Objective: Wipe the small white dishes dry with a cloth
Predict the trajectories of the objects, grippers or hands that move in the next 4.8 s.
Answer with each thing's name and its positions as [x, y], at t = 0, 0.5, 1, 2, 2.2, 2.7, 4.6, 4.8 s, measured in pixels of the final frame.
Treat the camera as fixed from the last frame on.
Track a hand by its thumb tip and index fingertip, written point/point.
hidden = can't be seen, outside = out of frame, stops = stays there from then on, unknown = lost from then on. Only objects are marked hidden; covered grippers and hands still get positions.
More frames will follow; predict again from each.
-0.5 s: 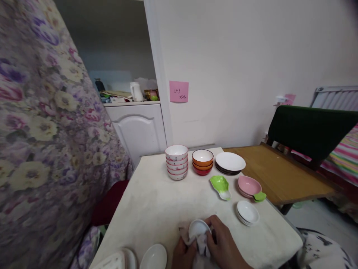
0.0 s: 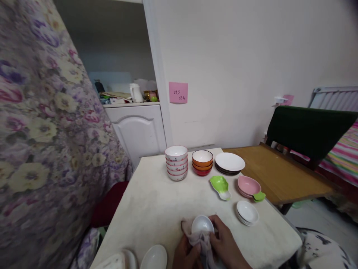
small white dish: [202, 228] [200, 239] [199, 237] [200, 236] [198, 235] [199, 236] stops
left hand: [201, 243]/[202, 235] [192, 239]/[188, 228] [192, 236]/[185, 226] [189, 234]/[182, 225] unknown
right hand: [210, 234]/[206, 229] [209, 243]/[199, 238] [207, 241]/[195, 229] [207, 239]/[198, 226] [206, 239]/[198, 227] [206, 238]/[199, 233] [209, 236]/[202, 227] [208, 235]/[201, 232]

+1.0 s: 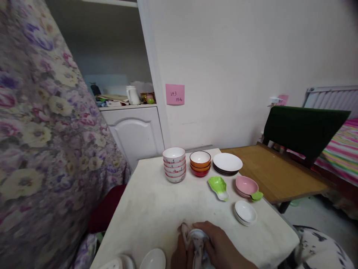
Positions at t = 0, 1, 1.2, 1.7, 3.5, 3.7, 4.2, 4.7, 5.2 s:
right hand: [206, 242]/[194, 230] [206, 240]/[196, 227] [204, 241]/[197, 229] [205, 239]/[198, 235] [207, 237]/[200, 229] [207, 236]/[200, 234] [207, 238]/[200, 236] [208, 239]/[199, 236] [206, 239]/[198, 233]

